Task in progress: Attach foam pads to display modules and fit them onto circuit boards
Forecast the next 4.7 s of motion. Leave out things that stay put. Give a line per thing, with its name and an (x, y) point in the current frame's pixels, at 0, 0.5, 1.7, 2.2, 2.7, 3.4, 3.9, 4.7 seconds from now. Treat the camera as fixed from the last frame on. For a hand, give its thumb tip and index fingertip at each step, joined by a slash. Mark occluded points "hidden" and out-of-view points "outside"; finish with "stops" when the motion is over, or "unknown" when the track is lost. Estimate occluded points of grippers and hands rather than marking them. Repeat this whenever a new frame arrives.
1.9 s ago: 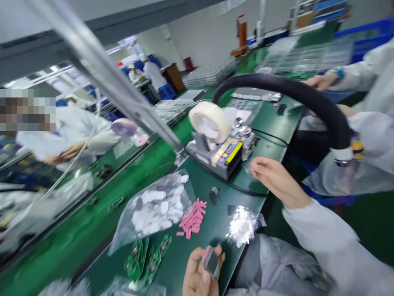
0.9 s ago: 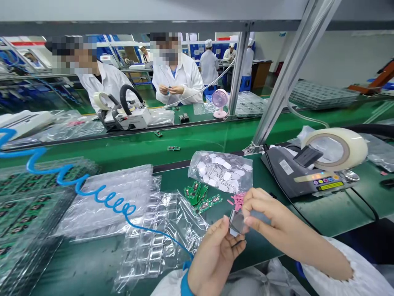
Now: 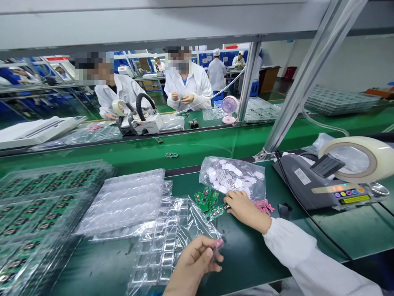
display module with pink edge: (217, 247) (234, 238) hidden hidden hidden hidden hidden hidden
green circuit board: (219, 211) (245, 231) (260, 257) (252, 258) (247, 234) (194, 148) (192, 152) (185, 155)
left hand: (214, 243)/(218, 247) (236, 244)/(228, 214) (273, 278)/(240, 207) (268, 279)/(240, 212) (262, 241)/(243, 201) (197, 146)/(192, 145) (194, 146)/(192, 145) (179, 215)/(180, 220)
right hand: (229, 211)/(225, 205) (263, 239)/(255, 229) (291, 261)/(278, 261) (272, 259)/(272, 272) (263, 238)/(245, 221) unknown

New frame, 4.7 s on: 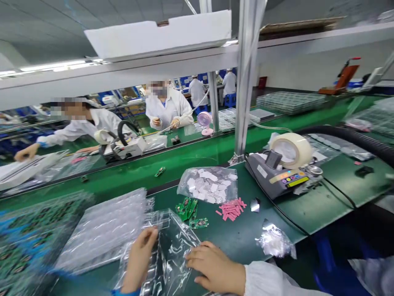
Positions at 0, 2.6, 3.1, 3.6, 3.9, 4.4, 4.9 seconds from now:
clear plastic display frame: hidden hidden hidden hidden (294, 247) (213, 285) (213, 275)
dark glass display panel: hidden hidden hidden hidden (325, 244) (225, 262) (223, 248)

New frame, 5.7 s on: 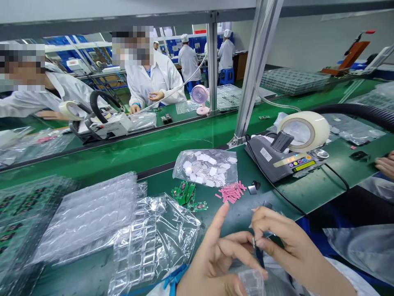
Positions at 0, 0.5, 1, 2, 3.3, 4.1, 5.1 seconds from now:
clear plastic display frame: (251, 282) (232, 235) (225, 217) (235, 230) (249, 274) (262, 284) (258, 273)
dark glass display panel: (258, 252) (240, 219) (234, 214) (250, 212) (252, 237) (261, 245) (260, 242)
left hand: (241, 285)/(226, 202) (219, 223)/(218, 195) (214, 207)/(223, 192) (226, 220)/(230, 201) (244, 290)/(260, 262) outside/(283, 274) (260, 288)/(272, 260)
right hand: (256, 237)/(260, 247) (243, 211)/(243, 219) (242, 212)/(238, 219) (249, 218)/(244, 202) (266, 235)/(262, 226) (265, 231)/(269, 243) (267, 232)/(264, 243)

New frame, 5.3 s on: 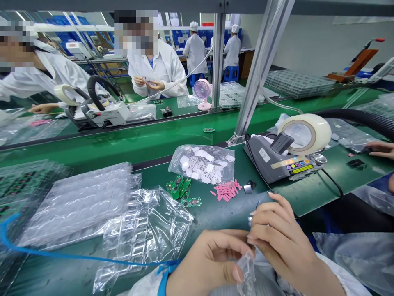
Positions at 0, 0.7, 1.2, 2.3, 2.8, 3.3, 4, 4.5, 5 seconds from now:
clear plastic display frame: (246, 273) (242, 276) (240, 273) (235, 275) (222, 255) (221, 227) (219, 223) (208, 230) (216, 234)
dark glass display panel: (251, 244) (246, 243) (245, 241) (249, 245) (253, 226) (230, 238) (219, 223) (208, 230) (216, 234)
left hand: (247, 280)/(260, 261) (248, 281)/(257, 265) (243, 267)/(254, 261) (223, 258)/(250, 266) (213, 241)/(234, 240) (228, 246)/(216, 226) (221, 232)/(211, 227) (196, 222)/(209, 217) (203, 225)/(219, 220)
right hand: (260, 229)/(254, 245) (255, 232)/(250, 247) (254, 232)/(252, 248) (247, 279)/(243, 233) (261, 233)/(254, 219) (235, 248)/(238, 233) (220, 236)/(224, 227) (235, 195)/(232, 195) (237, 194)/(235, 198)

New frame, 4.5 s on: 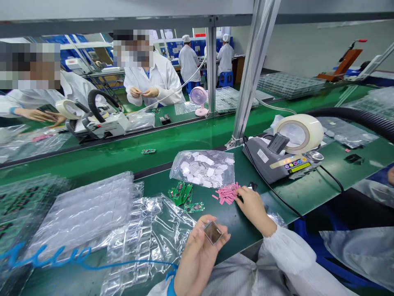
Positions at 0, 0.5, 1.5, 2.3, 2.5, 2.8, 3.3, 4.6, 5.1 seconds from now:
clear plastic display frame: (213, 233) (221, 236) (229, 241) (215, 231) (216, 229) (228, 233) (237, 246) (246, 242) (236, 231)
dark glass display panel: (213, 233) (221, 236) (229, 241) (215, 231) (216, 229) (228, 233) (237, 246) (246, 242) (236, 232)
pink foam strip: hidden (238, 195) (227, 229) (213, 222) (213, 220) (226, 222) (234, 234) (242, 229) (233, 220)
white square pad: hidden hidden hidden (224, 168) (235, 168) (243, 218) (248, 233) (256, 229) (265, 200)
left hand: (201, 225)/(212, 220) (208, 228)/(223, 222) (222, 228)/(236, 228) (206, 222)/(219, 222) (207, 220)/(220, 221) (217, 220)/(234, 225) (228, 238)/(243, 237) (237, 232)/(256, 233) (225, 217)/(245, 225)
right hand: (237, 197)/(235, 198) (240, 196)/(238, 200) (239, 229)/(232, 235) (221, 168)/(222, 167) (233, 167)/(235, 169) (248, 211)/(247, 211) (243, 223)/(235, 224) (266, 221)/(249, 215) (271, 198)/(257, 195)

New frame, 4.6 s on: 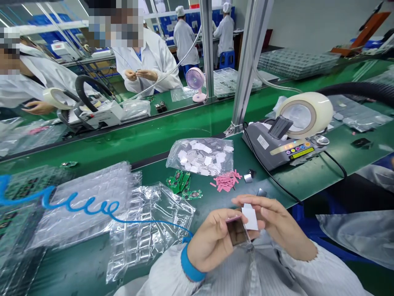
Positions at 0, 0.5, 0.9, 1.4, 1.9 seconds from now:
clear plastic display frame: (238, 231) (229, 219) (235, 228) (229, 242) (227, 235)
dark glass display panel: (238, 232) (229, 220) (235, 229) hidden hidden
pink foam strip: (234, 219) (226, 209) (238, 218) hidden hidden
white square pad: (249, 217) (262, 188) (258, 215) (232, 240) (228, 234)
left hand: (228, 222)/(248, 222) (218, 206)/(238, 213) (224, 206)/(246, 229) (234, 217)/(244, 231) (226, 220)/(238, 233)
right hand: (260, 210)/(244, 203) (267, 186)/(254, 183) (258, 236)/(247, 216) (238, 259)/(229, 249) (237, 243)/(221, 242)

